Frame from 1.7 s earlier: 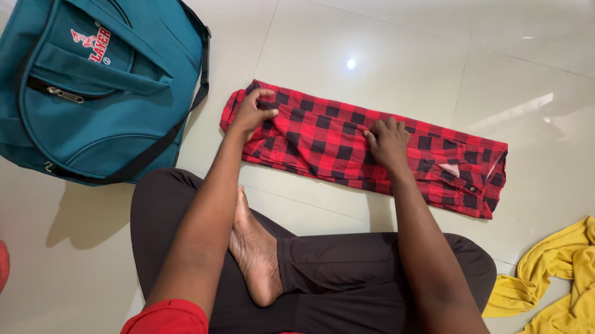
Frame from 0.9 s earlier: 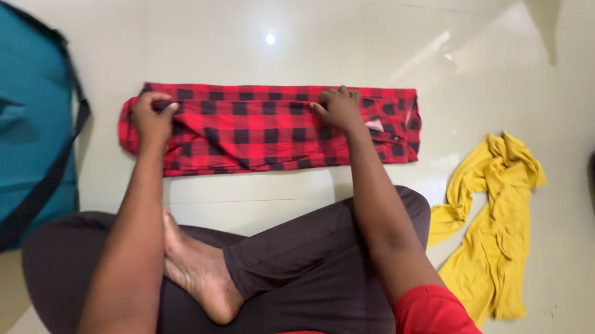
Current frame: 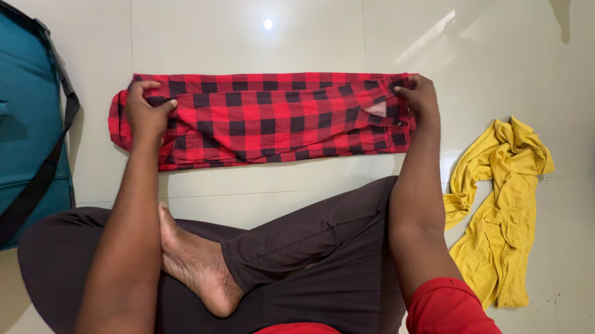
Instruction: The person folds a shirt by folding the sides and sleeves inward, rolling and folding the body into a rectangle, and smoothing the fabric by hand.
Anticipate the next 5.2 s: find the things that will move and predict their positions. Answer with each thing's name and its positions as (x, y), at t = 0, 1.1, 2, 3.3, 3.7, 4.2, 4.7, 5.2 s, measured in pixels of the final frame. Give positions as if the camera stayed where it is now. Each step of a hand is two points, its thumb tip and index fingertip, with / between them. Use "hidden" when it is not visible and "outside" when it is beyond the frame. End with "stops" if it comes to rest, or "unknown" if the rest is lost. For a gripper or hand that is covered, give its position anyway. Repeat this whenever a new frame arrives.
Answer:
left hand: (177, 103)/(158, 86) (219, 115)/(211, 97) (199, 115)/(169, 83) (201, 115)/(173, 86) (199, 115)/(172, 85) (201, 113)/(174, 84) stops
right hand: (394, 93)/(400, 90) (298, 114)/(302, 88) (296, 112)/(299, 86) (328, 112)/(342, 85) (323, 122)/(343, 87) (324, 121)/(342, 84) (325, 118)/(343, 82) (357, 91)/(372, 70)

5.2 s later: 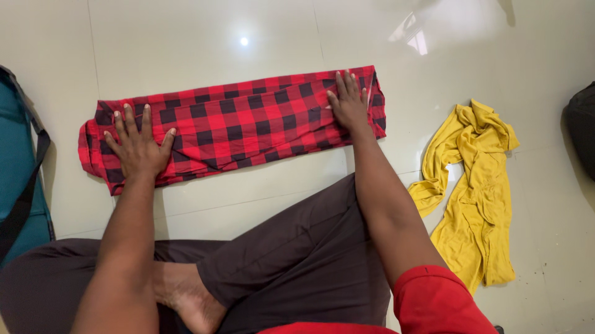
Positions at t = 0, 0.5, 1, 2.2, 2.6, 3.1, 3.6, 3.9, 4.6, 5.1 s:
left hand: (174, 130)/(145, 106) (175, 128)/(145, 105) (177, 129)/(147, 103) (153, 134)/(128, 110) (157, 128)/(134, 105) (158, 128)/(135, 107) (208, 125)/(188, 98) (230, 139)/(213, 112) (232, 133)/(221, 105) (149, 114)/(120, 94)
right hand: (326, 93)/(337, 71) (351, 86)/(358, 73) (322, 89)/(337, 69) (277, 108)/(283, 81) (251, 134)/(253, 103) (304, 111)/(309, 87) (278, 127)/(291, 100) (252, 155)/(253, 111) (233, 152)/(227, 117) (231, 155)/(228, 118)

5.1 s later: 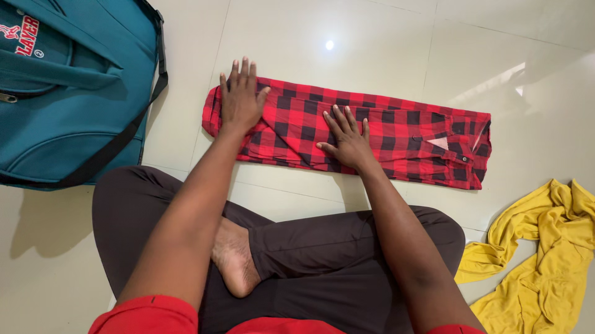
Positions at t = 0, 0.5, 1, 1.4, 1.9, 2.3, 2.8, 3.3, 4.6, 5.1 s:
red and black checked shirt: (348, 133) (336, 130) (338, 128) (340, 128) (345, 128) (345, 128) (345, 128) (349, 127) (336, 126) (335, 127)
left hand: (265, 87)/(250, 62) (239, 80)/(222, 77) (242, 82)/(224, 66) (229, 81)/(228, 64) (266, 96)/(255, 73) (297, 117)/(284, 89) (289, 114)/(274, 84) (242, 83)/(232, 70) (251, 136)/(245, 134) (268, 132)/(258, 125)
right hand: (317, 146)/(326, 113) (313, 145)/(322, 111) (315, 144)/(324, 110) (315, 144)/(323, 110) (315, 143)/(324, 110) (317, 141)/(326, 108) (297, 141)/(305, 108) (300, 139)/(307, 107) (301, 135)/(298, 130) (292, 145)/(291, 139)

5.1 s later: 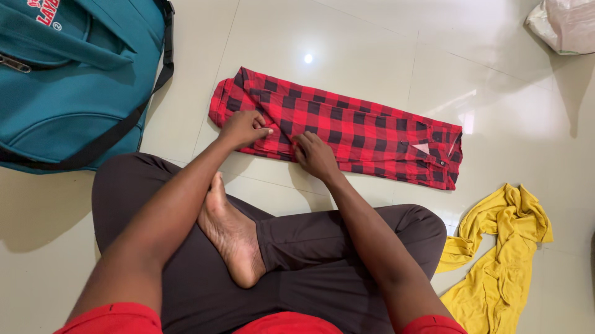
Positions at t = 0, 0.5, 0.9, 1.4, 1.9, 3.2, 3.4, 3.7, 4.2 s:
left hand: (271, 132)/(260, 126) (278, 138)/(267, 134) (254, 132)/(244, 128) (281, 129)/(273, 94) (285, 139)/(280, 101) (283, 138)/(282, 104) (283, 138)/(283, 103) (283, 136)/(283, 103) (281, 134)/(279, 99)
right hand: (295, 146)/(294, 140) (288, 144)/(296, 116) (286, 144)/(294, 117) (300, 135)/(308, 112) (294, 132)/(301, 108) (441, 136)/(457, 129) (392, 137)/(406, 120) (405, 140)/(420, 122) (395, 155)/(416, 135)

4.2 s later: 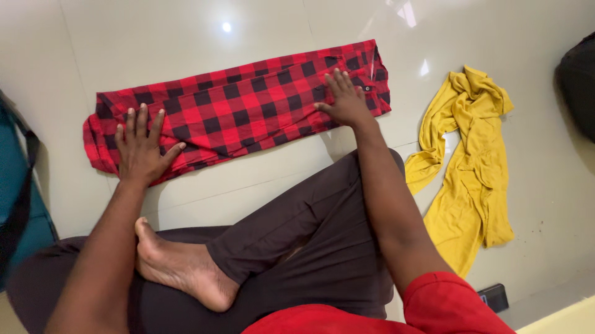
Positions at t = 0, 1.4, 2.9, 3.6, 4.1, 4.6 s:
red and black checked shirt: (242, 109) (242, 109) (243, 113) (250, 111) (257, 108) (251, 109)
left hand: (183, 146)/(160, 109) (249, 126)/(229, 99) (246, 127)/(224, 100) (354, 81)/(350, 73) (354, 72)/(351, 67) (353, 91)/(348, 90)
right hand: (315, 107)/(328, 74) (282, 131)/(285, 85) (378, 91)/(376, 91) (368, 89)/(368, 84) (366, 83)/(370, 81) (366, 81)/(371, 81)

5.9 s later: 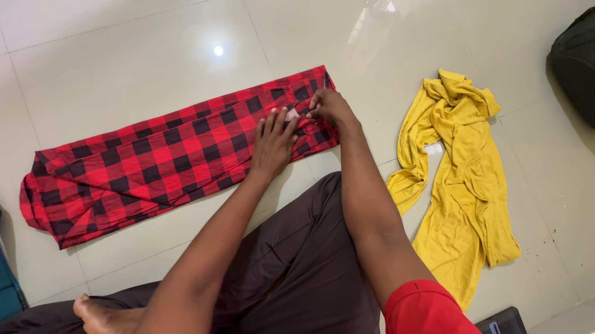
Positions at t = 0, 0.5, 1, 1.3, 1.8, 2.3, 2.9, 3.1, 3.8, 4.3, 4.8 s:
left hand: (295, 136)/(293, 116) (296, 152)/(285, 124) (221, 154)/(200, 126) (220, 155)/(200, 126) (220, 156)/(200, 127) (220, 154)/(200, 125) (186, 158)/(159, 134) (88, 182)/(56, 164) (122, 196)/(86, 172) (168, 182)/(140, 155) (177, 183)/(154, 156)
right hand: (311, 116)/(314, 109) (277, 107)/(283, 83) (282, 99)/(297, 74) (287, 98)/(303, 74) (268, 110)/(278, 84) (295, 92)/(306, 71) (250, 125)/(254, 96) (250, 127)/(254, 98) (252, 122)/(255, 94) (319, 84)/(314, 90) (351, 75)/(342, 88)

